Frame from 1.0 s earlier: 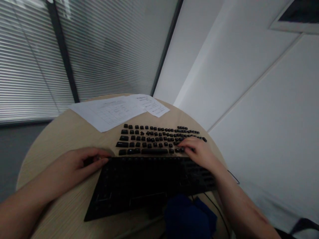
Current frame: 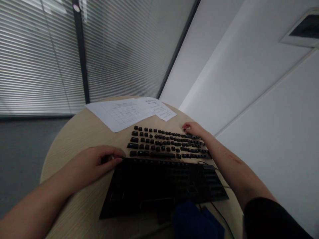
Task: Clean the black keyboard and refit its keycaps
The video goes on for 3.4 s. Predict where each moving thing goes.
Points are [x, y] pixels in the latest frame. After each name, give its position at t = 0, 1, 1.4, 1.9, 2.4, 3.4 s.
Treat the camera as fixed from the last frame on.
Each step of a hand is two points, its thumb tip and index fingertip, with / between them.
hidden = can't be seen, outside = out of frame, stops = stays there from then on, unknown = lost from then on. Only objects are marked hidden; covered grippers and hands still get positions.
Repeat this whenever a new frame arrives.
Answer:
small black keycap: [184, 129] [191, 162] stops
right hand: [187, 131]/[183, 128] [193, 166]/[187, 155] [193, 165]/[184, 154] [193, 165]/[184, 155] [193, 165]/[184, 156] [193, 165]/[185, 153]

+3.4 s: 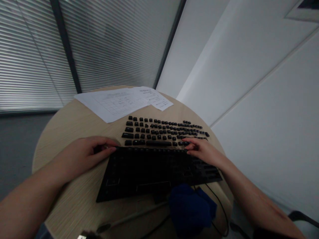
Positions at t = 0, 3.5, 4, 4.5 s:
small black keycap: [184, 121] [193, 149] [193, 149] hidden
right hand: [188, 153]/[181, 141] [192, 152]/[187, 144] stops

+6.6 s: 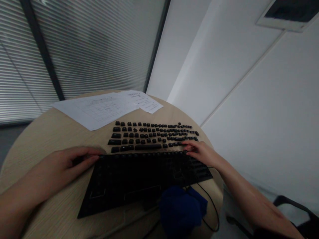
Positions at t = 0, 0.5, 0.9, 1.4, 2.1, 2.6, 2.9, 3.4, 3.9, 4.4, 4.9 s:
small black keycap: [179, 123] [179, 123] [179, 123] [179, 123] [179, 123] [178, 124] [183, 116] [190, 153] stops
right hand: [188, 153]/[181, 145] [187, 154]/[178, 144] [188, 153]/[177, 145] [187, 154]/[175, 147] [184, 123]/[182, 122] [180, 124]/[178, 124] [184, 118]/[183, 117] [192, 154]/[188, 153] [189, 154]/[187, 153] [189, 154]/[187, 154] [192, 151]/[185, 150]

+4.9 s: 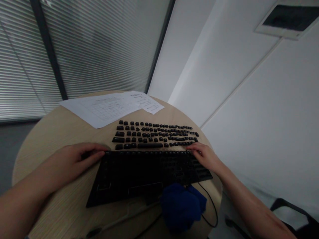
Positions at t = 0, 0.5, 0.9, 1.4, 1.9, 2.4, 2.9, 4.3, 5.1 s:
small black keycap: [121, 122] [121, 122] [121, 122] [121, 122] [121, 122] [121, 122] hidden [119, 123] [106, 159]
left hand: [104, 152]/[107, 152] [106, 152]/[109, 150] [128, 160]/[133, 154] [139, 163]/[141, 157] [139, 162]/[139, 157] [136, 168]/[140, 158] [124, 145]/[127, 141] [118, 123]/[121, 122] [101, 166]/[107, 163]
right hand: [193, 151]/[185, 149] [187, 157]/[178, 154] [181, 156]/[170, 151] [172, 158]/[163, 155] [171, 155]/[164, 154] [154, 166]/[144, 156] [158, 162]/[148, 156] [176, 158]/[170, 161] [179, 157]/[173, 160]

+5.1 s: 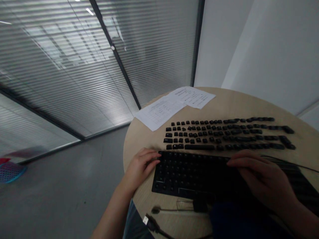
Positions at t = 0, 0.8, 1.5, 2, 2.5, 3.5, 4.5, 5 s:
small black keycap: [173, 123] [173, 123] [173, 123] [173, 123] [173, 124] [163, 155] stops
left hand: [158, 160]/[162, 157] [158, 162]/[162, 157] [160, 161]/[161, 165] [161, 160]/[158, 166] [159, 160]/[160, 163] [153, 159]/[160, 158] [155, 161]/[167, 162] [156, 163]/[167, 162]
right hand: [239, 165]/[228, 168] [237, 166]/[228, 167] [231, 164]/[222, 165] [186, 125]/[182, 127] [176, 124]/[173, 124] [170, 162]/[160, 152] [172, 154]/[160, 143] [184, 121]/[180, 121]

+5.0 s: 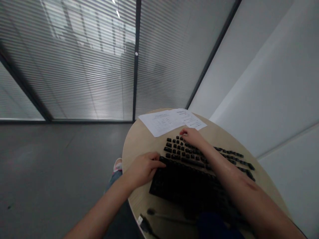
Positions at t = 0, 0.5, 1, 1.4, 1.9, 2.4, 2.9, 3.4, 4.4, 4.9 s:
small black keycap: [177, 137] [177, 136] [172, 163] [171, 165] [170, 164] hidden hidden hidden [170, 161] [170, 161]
small black keycap: [181, 139] [181, 139] [181, 139] [181, 139] [181, 139] [181, 139] [181, 136] [174, 165] [174, 165] [174, 162]
left hand: [156, 165]/[166, 167] [155, 162]/[165, 161] [159, 162]/[165, 157] [161, 166]/[167, 159] [161, 165]/[166, 159] [159, 165]/[166, 159] [160, 166]/[166, 160] [160, 165]/[167, 158] [160, 163]/[166, 157] [159, 162]/[164, 156]
right hand: [185, 136]/[181, 135] [180, 136]/[177, 136] [177, 168]/[172, 167] [175, 169]/[170, 169] [173, 168]/[171, 170] [187, 135]/[185, 134] [183, 136]/[181, 136] [175, 170]/[175, 169] [174, 170]/[174, 172] [192, 139]/[189, 139]

